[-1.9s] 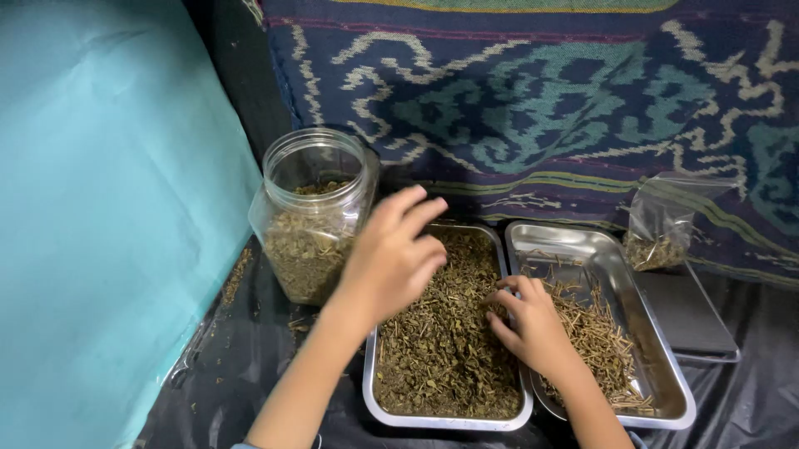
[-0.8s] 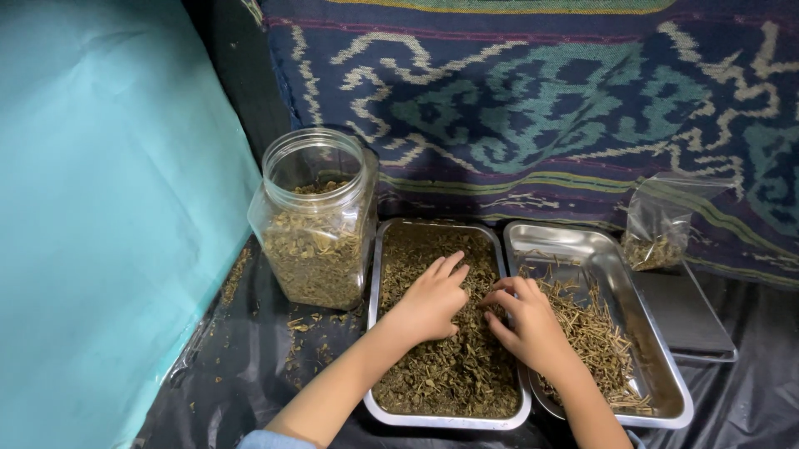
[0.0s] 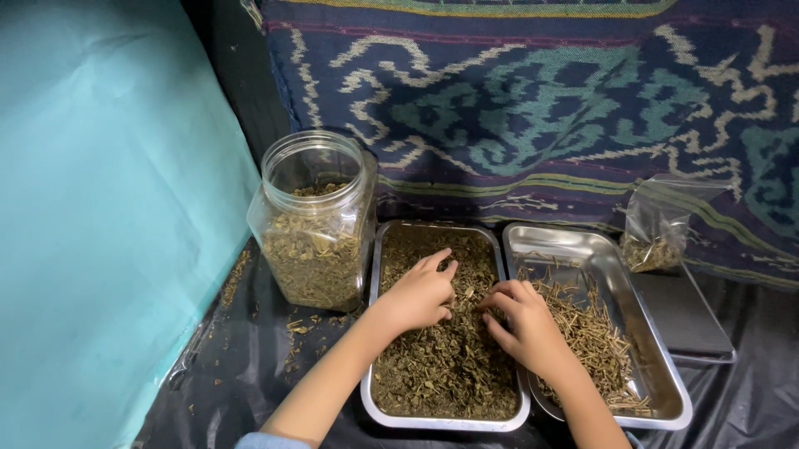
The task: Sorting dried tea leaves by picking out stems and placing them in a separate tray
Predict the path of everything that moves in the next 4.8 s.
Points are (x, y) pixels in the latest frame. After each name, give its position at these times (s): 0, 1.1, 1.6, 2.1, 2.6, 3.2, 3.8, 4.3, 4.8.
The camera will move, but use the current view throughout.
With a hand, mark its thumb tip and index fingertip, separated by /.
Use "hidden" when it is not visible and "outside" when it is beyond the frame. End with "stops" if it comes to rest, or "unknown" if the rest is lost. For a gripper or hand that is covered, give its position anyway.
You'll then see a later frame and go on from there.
dried tea leaf piece: hidden (481, 305) (482, 286) (495, 291) (446, 242) hidden hidden hidden hidden
left hand: (448, 318)/(443, 312) (476, 317)/(479, 308) (480, 290)/(484, 290) (496, 299)/(498, 294) (445, 231)/(443, 228) (319, 179)/(304, 164) (365, 192)/(365, 176) (462, 318)/(469, 284) (399, 304)/(431, 293)
right hand: (488, 320)/(485, 308) (484, 319)/(483, 313) (483, 319)/(481, 308) (492, 313)/(491, 303) (483, 313)/(483, 305) (482, 313)/(483, 304) (479, 315)/(482, 307) (503, 310)/(495, 295) (513, 312)/(487, 288)

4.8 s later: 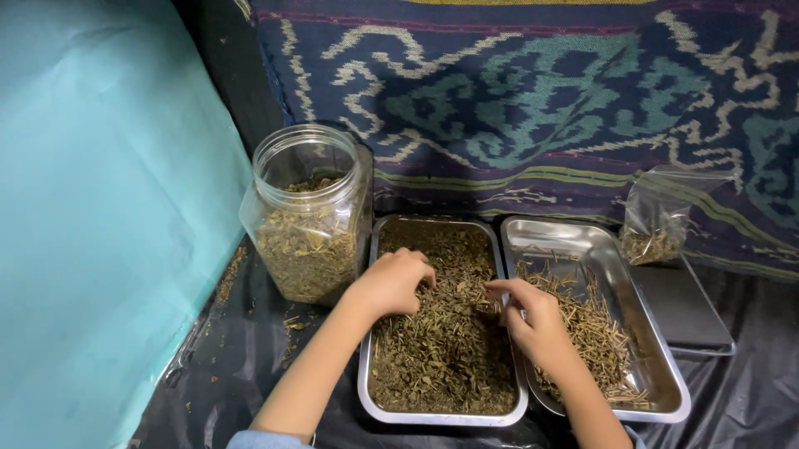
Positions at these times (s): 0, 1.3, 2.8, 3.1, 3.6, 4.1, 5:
dried tea leaf piece: hidden hidden (468, 314) (469, 314) (437, 260) (299, 166) hidden
left hand: (398, 299)/(431, 288) (432, 327)/(429, 320) (453, 324)/(461, 318) (455, 322)/(461, 316) (428, 254)/(433, 251) (312, 176)/(303, 169) (435, 313)/(424, 312)
right hand: (514, 307)/(487, 283) (478, 330)/(468, 314) (481, 324)/(478, 317) (483, 325)/(480, 320) (541, 295)/(550, 296) (534, 305)/(544, 306) (484, 317)/(482, 301)

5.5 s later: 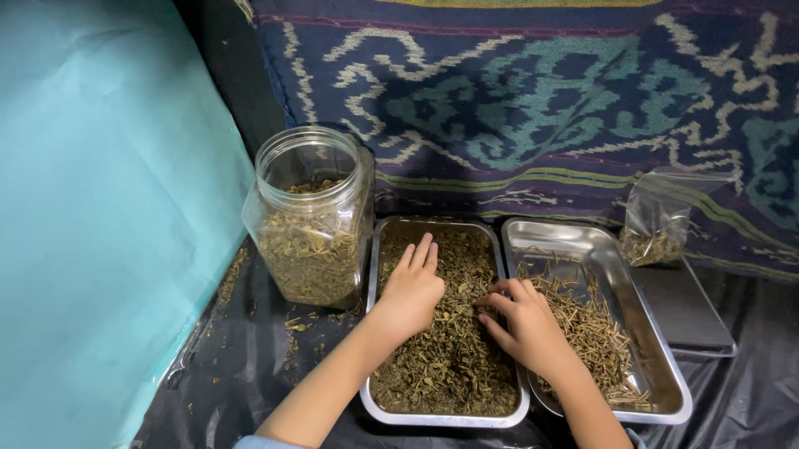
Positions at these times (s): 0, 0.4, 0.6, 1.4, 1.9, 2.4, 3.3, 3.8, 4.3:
dried tea leaf piece: hidden hidden hidden hidden (471, 299) (477, 307) (476, 301) (447, 269) (326, 181)
left hand: (415, 314)/(419, 298) (412, 307)/(421, 303) (429, 312)/(425, 311) (458, 321)/(464, 309) (459, 300)/(462, 299) (463, 311)/(468, 305) (463, 305)/(466, 300) (446, 264)/(445, 267) (332, 172)/(328, 177)
right hand: (485, 320)/(482, 305) (483, 322)/(482, 307) (483, 322)/(481, 308) (482, 323)/(482, 308) (480, 318)/(477, 305) (487, 307)/(489, 304) (487, 308)/(490, 289) (519, 295)/(528, 299) (524, 306)/(535, 297)

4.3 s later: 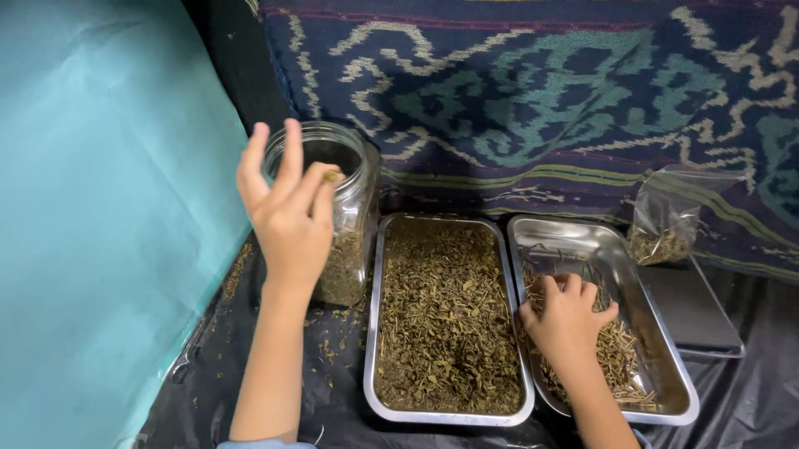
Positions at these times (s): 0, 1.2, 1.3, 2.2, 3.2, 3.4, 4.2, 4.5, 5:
left hand: (338, 168)/(334, 174) (436, 312)/(459, 315) (434, 312)/(459, 315) (471, 286)/(468, 285) (471, 289)/(468, 288) (477, 290)/(476, 290) (479, 287)/(481, 288) (478, 272)/(485, 265) (478, 256)/(489, 256)
right hand: (531, 305)/(542, 295) (486, 320)/(478, 306) (486, 320)/(480, 304) (488, 322)/(479, 306) (488, 319)/(483, 304) (495, 312)/(495, 299) (499, 310)/(497, 298) (499, 306)/(497, 297) (499, 302)/(494, 292)

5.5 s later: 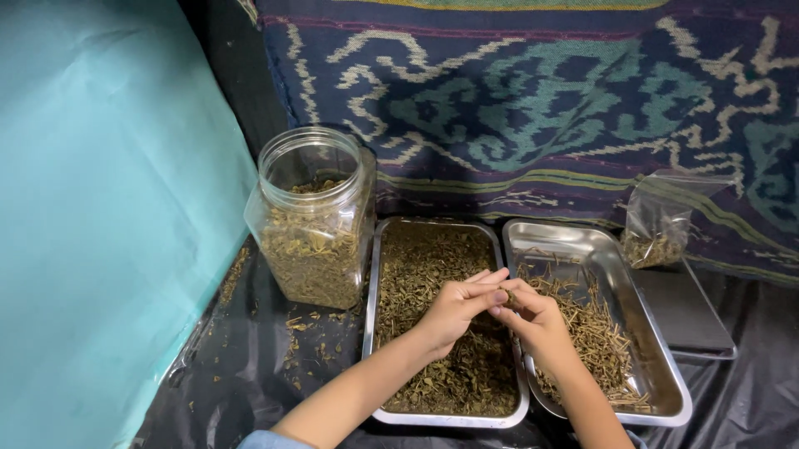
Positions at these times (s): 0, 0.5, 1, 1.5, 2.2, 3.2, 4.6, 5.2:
dried tea leaf piece: (509, 298) (507, 296) (508, 294) (506, 293) (393, 196) hidden hidden hidden
left hand: (505, 299)/(515, 284) (503, 297)/(513, 287) (504, 297)/(513, 287) (503, 295)/(512, 289) (399, 196)/(395, 191) (333, 171)/(325, 170) (418, 309)/(414, 316) (477, 321)/(472, 318)
right hand: (492, 312)/(485, 306) (494, 308)/(485, 296) (497, 309)/(485, 295) (494, 307)/(481, 294) (546, 300)/(561, 296) (536, 308)/(548, 305) (524, 303)/(527, 292) (488, 321)/(487, 318)

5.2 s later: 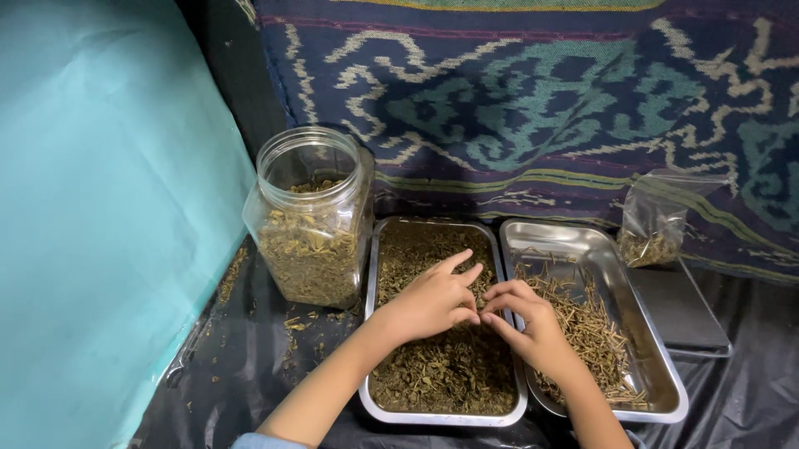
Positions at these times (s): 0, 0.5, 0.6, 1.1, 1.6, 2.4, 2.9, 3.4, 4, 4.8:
left hand: (474, 320)/(469, 317) (401, 308)/(394, 294) (406, 311)/(400, 290) (422, 297)/(415, 293) (476, 317)/(467, 318) (419, 300)/(411, 301) (453, 305)/(447, 307) (455, 292)/(450, 286) (416, 283)/(426, 281) (423, 295)/(428, 281)
right hand: (485, 320)/(485, 317) (549, 290)/(555, 294) (554, 305)/(563, 300) (539, 307)/(542, 295) (487, 321)/(486, 311) (545, 314)/(554, 305) (487, 312)/(485, 297) (491, 308)/(493, 305) (508, 298)/(507, 297) (484, 291)/(487, 285)

